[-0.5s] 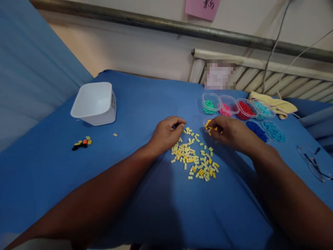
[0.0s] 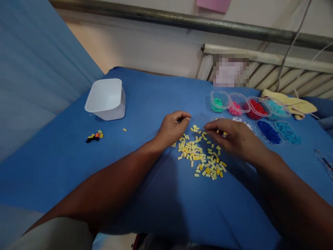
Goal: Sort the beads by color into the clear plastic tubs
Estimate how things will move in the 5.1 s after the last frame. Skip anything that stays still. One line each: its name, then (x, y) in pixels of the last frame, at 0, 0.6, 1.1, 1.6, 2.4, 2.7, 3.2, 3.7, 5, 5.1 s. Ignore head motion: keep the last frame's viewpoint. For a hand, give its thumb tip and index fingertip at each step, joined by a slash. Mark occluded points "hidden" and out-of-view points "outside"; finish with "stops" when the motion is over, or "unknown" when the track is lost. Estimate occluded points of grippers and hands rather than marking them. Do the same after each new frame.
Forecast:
left hand: (188, 119)/(191, 118) (187, 120)/(192, 119) (188, 120)/(192, 119) (187, 118)/(191, 117) (180, 143)/(182, 143) (178, 142)/(181, 142) (182, 136)/(186, 135) (188, 132)/(191, 131) (189, 152)/(185, 156) (191, 152)/(189, 155)
right hand: (209, 133)/(203, 130) (195, 150)/(187, 149) (194, 150)/(186, 150) (198, 149)/(188, 147) (189, 157)/(190, 161) (190, 155)/(192, 159) (189, 153)/(192, 158) (195, 141)/(194, 142) (238, 120)/(234, 117) (232, 130)/(227, 126)

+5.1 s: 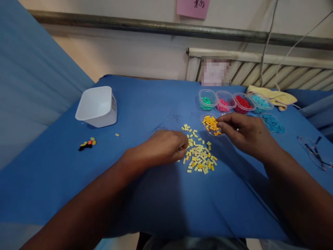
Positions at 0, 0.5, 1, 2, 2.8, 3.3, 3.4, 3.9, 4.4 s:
pile of pale yellow beads: (199, 153) (199, 153) (199, 153) (199, 153) (187, 147) (199, 151) stops
left hand: (183, 151)/(182, 154) (202, 141)/(198, 141) (192, 137)/(196, 135) (188, 143)/(190, 129) (179, 125)/(178, 117) (171, 125)/(173, 119) (173, 126)/(174, 119) (184, 138)/(187, 137) (182, 147)/(183, 151)
right hand: (218, 127)/(214, 124) (202, 145)/(199, 143) (226, 127)/(221, 122) (210, 156)/(201, 150) (189, 178)/(184, 146) (205, 164)/(197, 144) (213, 153)/(206, 144) (216, 150)/(213, 149) (218, 147)/(215, 147)

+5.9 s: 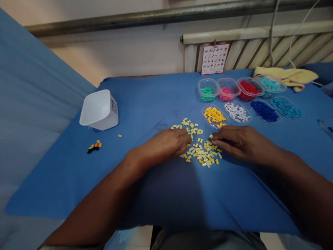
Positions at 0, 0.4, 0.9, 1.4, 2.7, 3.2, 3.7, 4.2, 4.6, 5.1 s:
bright yellow bead: hidden hidden hidden hidden hidden hidden (215, 147) (216, 147) (218, 147) (206, 170)
left hand: (189, 146)/(186, 149) (200, 141)/(197, 138) (206, 138)/(206, 135) (207, 138)/(202, 134) (193, 145)/(197, 144) (199, 159)/(204, 155) (204, 168)/(208, 146) (206, 167)/(208, 154) (203, 163)/(202, 157) (193, 144)/(191, 146)
right hand: (215, 144)/(212, 144) (205, 147)/(202, 140) (205, 139)/(201, 137) (205, 139)/(200, 139) (219, 146)/(214, 146) (221, 152)/(213, 152) (219, 151)/(214, 150) (219, 152)/(217, 154) (220, 152)/(217, 149) (208, 172)/(206, 173)

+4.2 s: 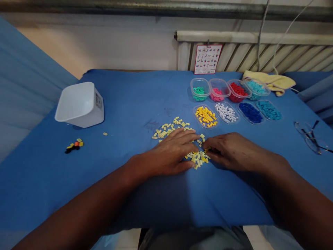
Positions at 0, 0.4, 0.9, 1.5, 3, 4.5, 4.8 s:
bright yellow bead: (207, 147) (208, 147) (196, 171) (196, 156) hidden hidden hidden
left hand: (196, 168)/(199, 154) (193, 163)/(193, 157) (184, 145)/(182, 146) (175, 151)/(177, 157) (188, 162)/(185, 166) (194, 140)/(189, 122) (193, 136)/(191, 116)
right hand: (209, 153)/(207, 154) (210, 152)/(207, 150) (198, 172)/(196, 174) (197, 159)/(195, 159) (215, 117)/(211, 112) (195, 144)/(190, 142) (206, 126)/(204, 122)

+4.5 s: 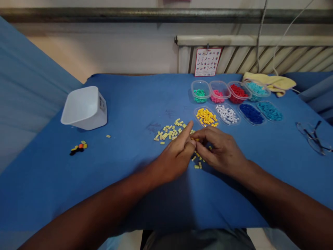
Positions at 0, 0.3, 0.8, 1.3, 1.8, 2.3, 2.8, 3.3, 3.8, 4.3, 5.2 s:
pile of pale yellow beads: (182, 139) (182, 139) (182, 139) (182, 139) (182, 139) (182, 139) (182, 139) (182, 139) (182, 139) (182, 139) (194, 146)
left hand: (195, 141)/(191, 124) (194, 137)/(192, 118) (181, 126)/(183, 116) (191, 149)/(195, 150) (188, 156)/(192, 152) (185, 157)/(190, 154) (193, 144)/(192, 145) (190, 147)/(193, 147) (193, 148)/(196, 150) (201, 148)/(197, 143) (192, 139)/(195, 126)
right hand: (196, 144)/(192, 143) (207, 127)/(205, 123) (213, 125)/(209, 122) (206, 157)/(202, 158) (202, 160)/(198, 160) (200, 157)/(200, 160) (203, 151)/(203, 153) (205, 158)/(206, 160) (205, 156)/(203, 157) (203, 150)/(200, 149) (214, 162)/(212, 155)

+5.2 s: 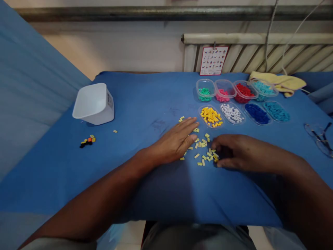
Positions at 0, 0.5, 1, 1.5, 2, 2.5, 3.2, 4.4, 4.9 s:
pile of pale yellow beads: (198, 142) (188, 138) (190, 141) (190, 141) (190, 136) (192, 136) (179, 145) (184, 140) (184, 140)
bright yellow bead: hidden (195, 146) (195, 146) (201, 138) hidden hidden hidden hidden hidden
left hand: (195, 136)/(198, 124) (180, 124)/(181, 116) (186, 132)/(188, 123) (190, 136)/(191, 124) (208, 171)/(214, 160) (195, 132)/(194, 122) (182, 121)/(187, 117) (177, 117)/(184, 117) (176, 136)/(175, 112)
right hand: (217, 160)/(214, 152) (207, 132)/(202, 131) (197, 148)/(187, 143) (204, 139)/(199, 136) (221, 118)/(218, 115) (202, 136)/(197, 134) (181, 141)/(170, 130) (202, 139)/(196, 133) (197, 138)/(199, 113)

